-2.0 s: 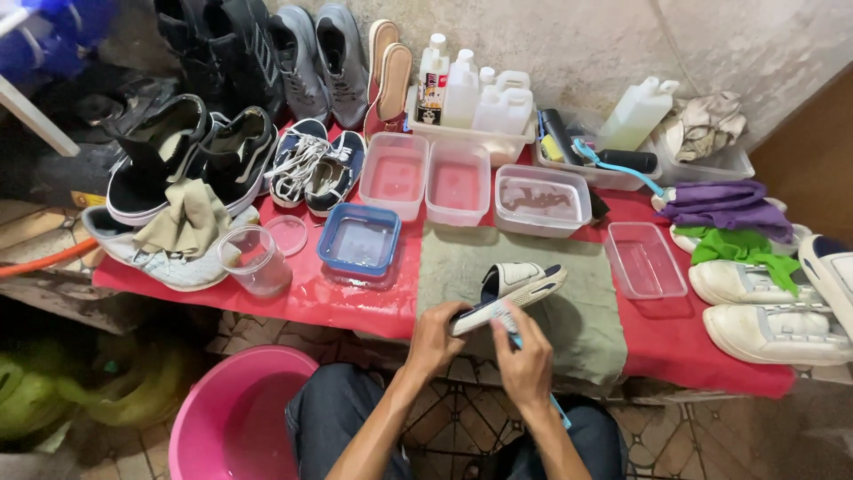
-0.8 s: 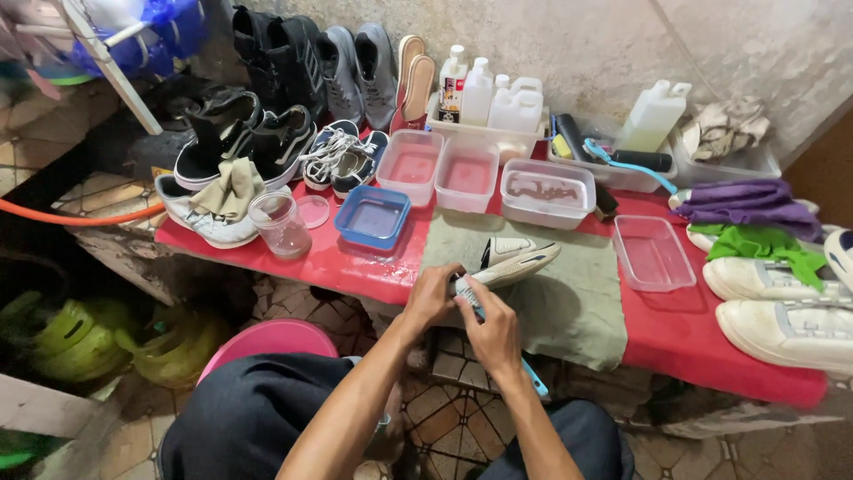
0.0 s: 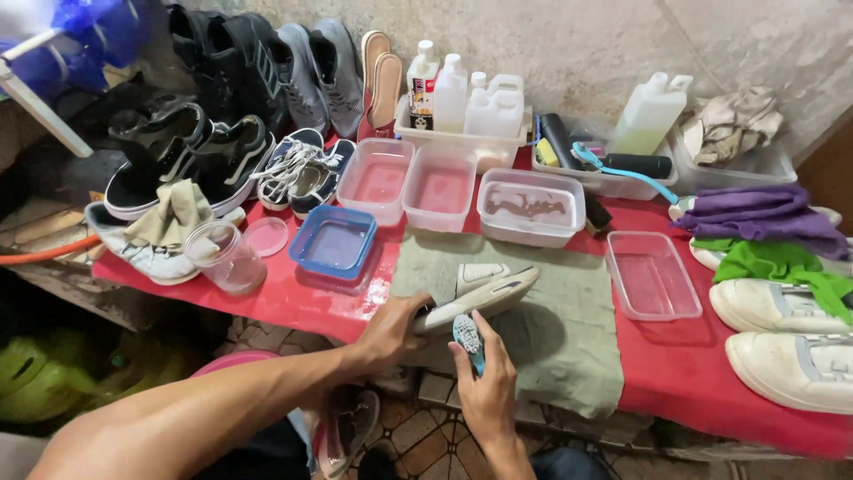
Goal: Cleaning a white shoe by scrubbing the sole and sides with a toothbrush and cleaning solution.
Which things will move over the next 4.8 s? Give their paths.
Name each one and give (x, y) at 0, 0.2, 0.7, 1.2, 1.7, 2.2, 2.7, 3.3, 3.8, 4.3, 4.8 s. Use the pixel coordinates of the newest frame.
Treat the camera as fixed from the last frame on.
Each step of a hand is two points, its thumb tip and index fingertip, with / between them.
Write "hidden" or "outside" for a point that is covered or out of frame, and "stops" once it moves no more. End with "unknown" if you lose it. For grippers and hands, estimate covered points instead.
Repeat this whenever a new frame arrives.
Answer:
white and navy slide sandal: (480, 295) (478, 290) (459, 294) (453, 293) (463, 301) (465, 301) (468, 304) (471, 307) (473, 307) (459, 296) (453, 289)
light blue scrubbing toothbrush: (473, 349) (469, 331) (468, 342) (453, 355) (457, 347) (459, 341) (456, 351) (444, 334) (449, 317) (443, 331) (461, 329)
left hand: (426, 340)/(432, 317) (422, 339)/(431, 314) (403, 343)/(425, 309) (404, 336)/(421, 305) (399, 350)/(426, 309) (411, 345)/(429, 311) (412, 352)/(431, 312) (409, 353)/(431, 312) (413, 351)/(431, 312) (399, 335)/(420, 303) (398, 332)/(417, 297)
right hand: (453, 345)/(472, 314) (452, 331)/(470, 307) (456, 333)/(469, 314) (440, 353)/(453, 332) (437, 344)/(448, 325) (441, 338)/(453, 317) (440, 348)/(453, 327) (440, 325)/(450, 306) (439, 311)/(448, 294) (428, 328)/(439, 308) (440, 326)/(456, 307)

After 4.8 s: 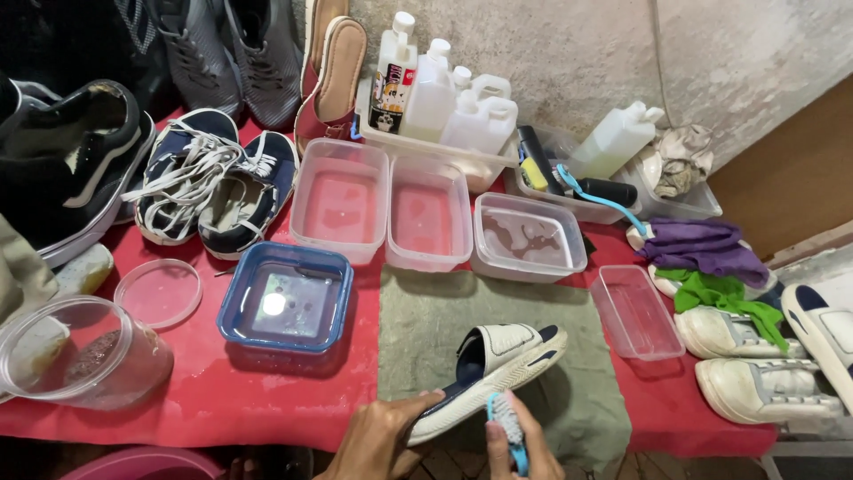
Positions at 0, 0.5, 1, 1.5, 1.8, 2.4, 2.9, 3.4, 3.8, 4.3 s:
white and navy slide sandal: (492, 377) (498, 384) (498, 389) (492, 383) (490, 379) (496, 383) (503, 394) (505, 388) (494, 378) (488, 379)
light blue scrubbing toothbrush: (510, 433) (515, 434) (497, 441) (482, 446) (475, 447) (510, 427) (492, 442) (481, 442) stops
left hand: (421, 443)/(444, 392) (413, 451)/(446, 398) (412, 445)/(445, 400) (411, 455)/(443, 395) (408, 455)/(442, 396) (411, 452)/(446, 396) (428, 436)/(449, 405) (419, 439)/(449, 402) stops
right hand: (480, 429)/(494, 399) (486, 437)/(497, 403) (483, 444)/(491, 407) (481, 447)/(494, 409) (476, 451)/(489, 411) (482, 430)/(494, 395) (490, 428)/(502, 401) (473, 442)/(481, 412) (453, 448)/(467, 410) (450, 447)/(464, 412)

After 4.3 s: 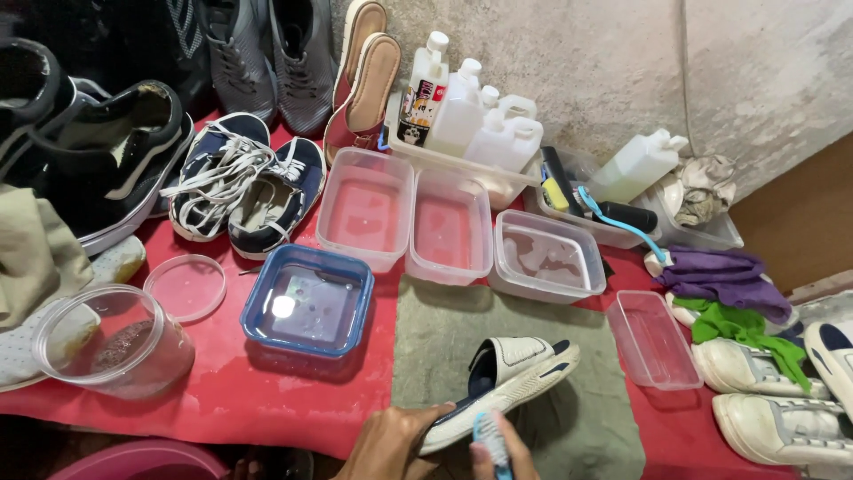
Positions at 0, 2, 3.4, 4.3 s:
white and navy slide sandal: (503, 389) (519, 405) (511, 396) (515, 403)
light blue scrubbing toothbrush: (494, 448) (520, 451) (531, 441) (486, 458)
right hand: (460, 456)/(476, 422) (495, 438)/(498, 423) (496, 435)/(516, 406) (476, 464)/(486, 419)

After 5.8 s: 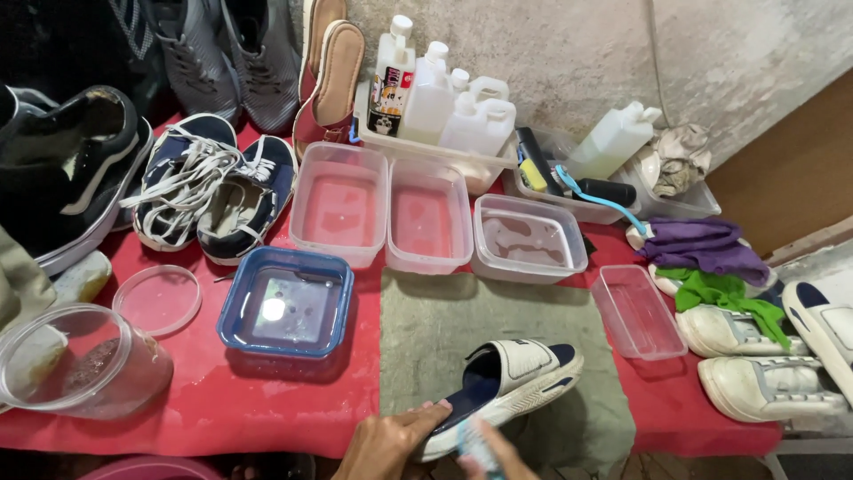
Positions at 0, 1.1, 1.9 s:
light blue scrubbing toothbrush: (482, 455) (470, 451) (438, 454)
left hand: (435, 463)/(450, 404) (425, 441)/(452, 405) (426, 433)/(449, 404)
right hand: (463, 433)/(457, 415) (473, 447)/(488, 411) (453, 444)/(447, 408)

